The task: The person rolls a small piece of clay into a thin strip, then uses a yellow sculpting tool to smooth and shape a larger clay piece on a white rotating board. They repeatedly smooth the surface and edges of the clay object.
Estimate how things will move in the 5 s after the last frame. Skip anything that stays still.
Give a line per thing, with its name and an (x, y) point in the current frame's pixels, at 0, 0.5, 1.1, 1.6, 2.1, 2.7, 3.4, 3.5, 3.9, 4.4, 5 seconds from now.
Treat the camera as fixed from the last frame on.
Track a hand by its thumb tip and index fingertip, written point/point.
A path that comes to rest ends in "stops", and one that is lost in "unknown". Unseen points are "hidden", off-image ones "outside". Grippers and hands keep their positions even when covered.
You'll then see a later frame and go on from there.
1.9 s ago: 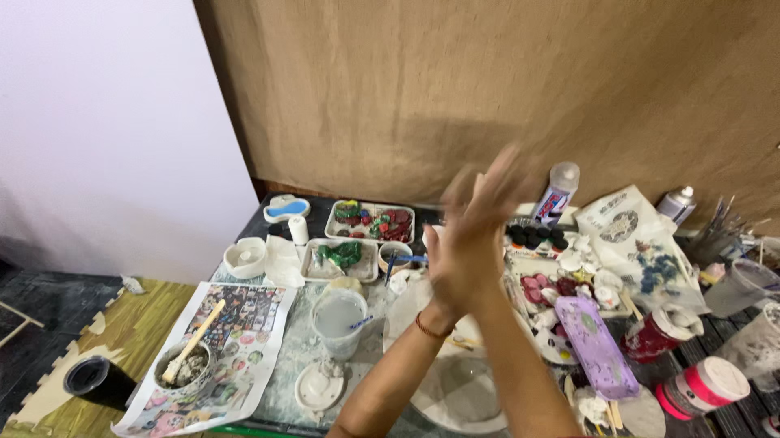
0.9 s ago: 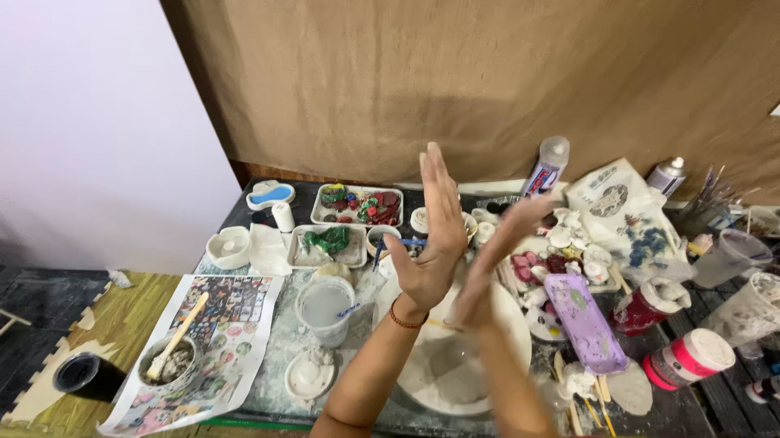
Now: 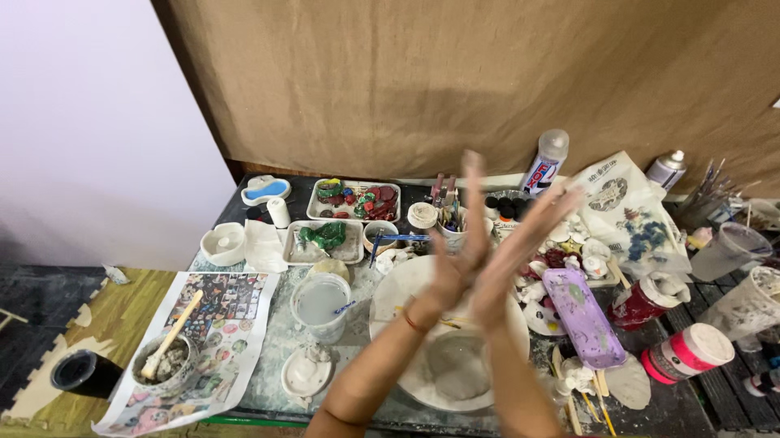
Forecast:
small gray clay strip: (481, 281) (510, 277) (509, 276) hidden hidden hidden hidden hidden hidden hidden (479, 274)
left hand: (440, 230)/(466, 159) (488, 252)/(501, 194) (480, 245)/(510, 186) (469, 224)/(503, 177) (463, 204)/(510, 177) (462, 220)/(501, 184) (459, 207)/(493, 177) (460, 202)/(516, 184) (474, 211)/(531, 193) (484, 225)/(482, 275) (482, 214)/(503, 244)
right hand: (507, 258)/(555, 204) (568, 248)/(599, 204) (585, 246)/(617, 199) (527, 257)/(585, 205) (486, 247)/(524, 201) (528, 243)/(563, 190) (446, 260)/(463, 192) (445, 266)/(465, 195) (441, 288)/(460, 205) (427, 306)/(434, 225) (522, 278)/(480, 194)

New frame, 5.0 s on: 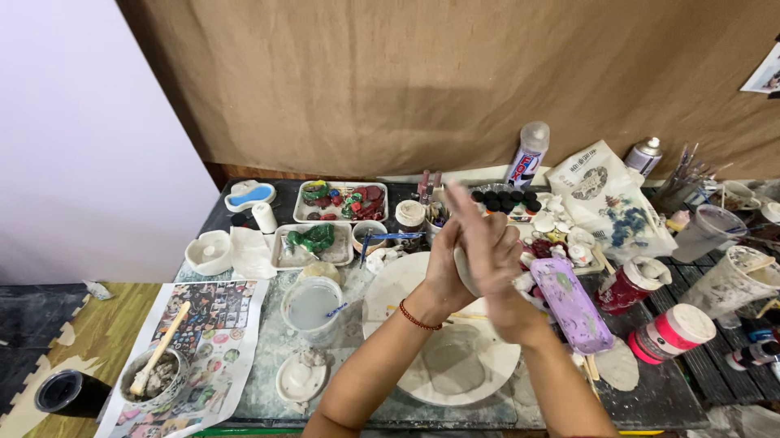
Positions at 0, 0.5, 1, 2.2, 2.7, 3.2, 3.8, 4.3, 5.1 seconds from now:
small gray clay strip: (464, 269) hidden hidden (461, 274) (461, 290) (467, 281) (476, 270) (468, 257) (470, 264)
left hand: (464, 207)/(487, 236) (481, 234)/(518, 207) (460, 233)/(505, 247) (439, 220)/(481, 176) (426, 232)/(464, 175) (433, 223)/(465, 171) (448, 209)/(516, 191) (419, 209)/(475, 170) (412, 215)/(471, 190)
right hand: (507, 275)/(461, 189) (408, 246)/(413, 235) (431, 249)/(430, 244) (474, 267)/(499, 185) (504, 288)/(533, 194) (494, 263)/(492, 183) (542, 223)/(533, 154) (497, 221)/(484, 158) (432, 236)/(414, 192)

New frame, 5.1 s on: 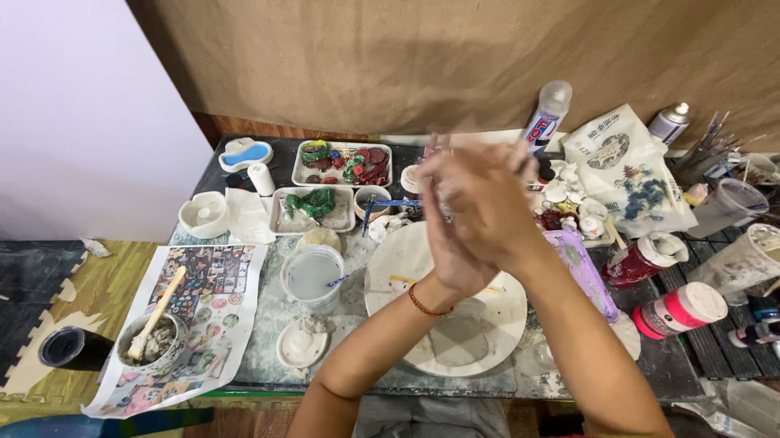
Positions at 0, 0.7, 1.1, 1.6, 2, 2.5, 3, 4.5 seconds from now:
small gray clay strip: (490, 236) (489, 242) (496, 261) (497, 258) (477, 231) (472, 228) (478, 231) hidden
left hand: (426, 179)/(494, 152) (420, 172)/(485, 157) (416, 171)/(506, 147) (427, 169)/(497, 147) (413, 163)/(498, 141) (394, 169)/(461, 122) (453, 167)/(523, 144) (443, 179)/(497, 203)
right hand: (454, 204)/(431, 152) (469, 150)/(428, 171) (437, 163)/(430, 165) (438, 159)/(437, 172) (501, 142)/(473, 142) (494, 252)/(509, 231) (469, 236)/(484, 223) (425, 181)/(430, 215)

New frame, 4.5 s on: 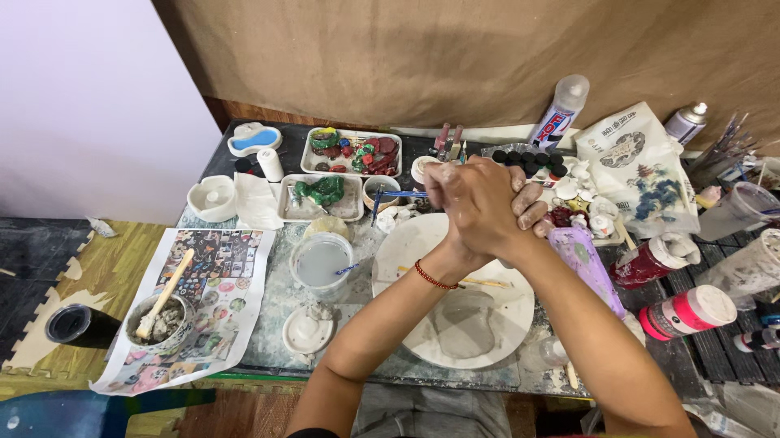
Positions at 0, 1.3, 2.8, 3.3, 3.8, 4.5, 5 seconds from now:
small gray clay strip: hidden hidden hidden (469, 247) (478, 339) (479, 386) (468, 398)
left hand: (461, 167)/(515, 192) (445, 174)/(477, 140) (402, 174)/(474, 135) (412, 170)/(471, 134) (460, 304)/(480, 273) (446, 384)/(462, 353) (440, 395)/(444, 376)
right hand: (445, 168)/(447, 204) (479, 167)/(479, 81) (454, 188)/(447, 193) (481, 248)/(503, 188) (505, 354)/(499, 339) (473, 400)/(480, 379) (478, 427)/(485, 401)

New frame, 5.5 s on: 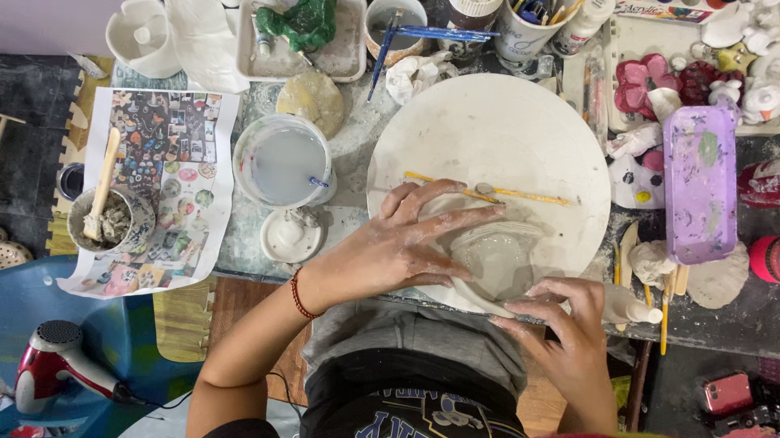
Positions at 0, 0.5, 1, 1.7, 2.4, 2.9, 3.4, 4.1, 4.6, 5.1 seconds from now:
small gray clay strip: (480, 301) (476, 303) (472, 303) (473, 309) (471, 306) (470, 304) (472, 297) (472, 302) (464, 301) (465, 305)
left hand: (449, 300)/(461, 279) (445, 294)/(458, 290) (435, 295)/(468, 266) (450, 317)/(461, 280) (463, 322)/(460, 277) (462, 320)/(455, 282) (451, 303)/(455, 269) (444, 303)/(447, 276) (444, 299)/(444, 276) (440, 309)/(439, 286)
right hand: (498, 326)/(512, 303) (495, 330)/(507, 310) (489, 328)/(501, 307) (485, 335)/(501, 313) (486, 331)/(497, 310) (485, 324)/(499, 304) (489, 323)/(503, 303) (488, 319)/(502, 299) (476, 322)/(493, 307) (478, 322)/(493, 308)

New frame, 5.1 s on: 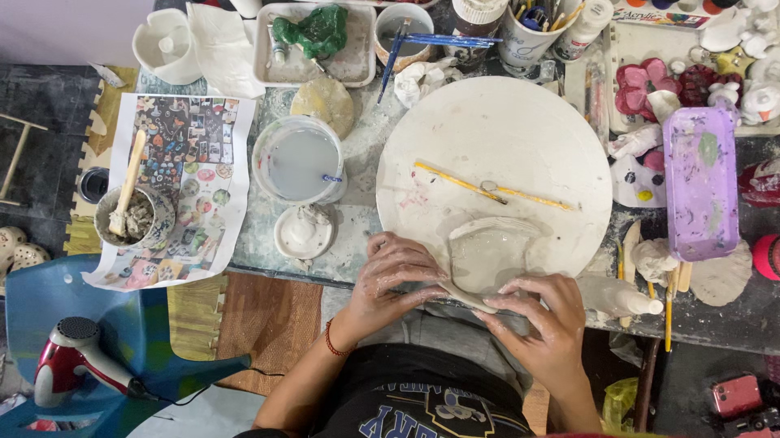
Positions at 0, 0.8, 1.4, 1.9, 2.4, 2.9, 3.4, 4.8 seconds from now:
small gray clay strip: (467, 298) (467, 301) (449, 299) (393, 238) (410, 210) (405, 198) (414, 207) (373, 232)
yellow loop sculpting tool: (526, 197) (526, 197) (526, 197) (526, 197) (541, 178) (515, 237) (488, 196) (403, 240)
left hand: (443, 302)/(442, 280) (440, 306)/(437, 280) (429, 314)/(427, 279) (396, 253)/(389, 223) (413, 229)/(404, 187) (414, 212)/(395, 164) (425, 221)/(411, 167) (403, 232)/(375, 185)
right hand: (480, 315)/(494, 301) (480, 316)/(496, 299) (458, 327)/(480, 293) (530, 197)/(541, 174) (538, 187)/(547, 174) (501, 246)/(501, 228) (493, 211)/(488, 192) (434, 247)/(411, 226)

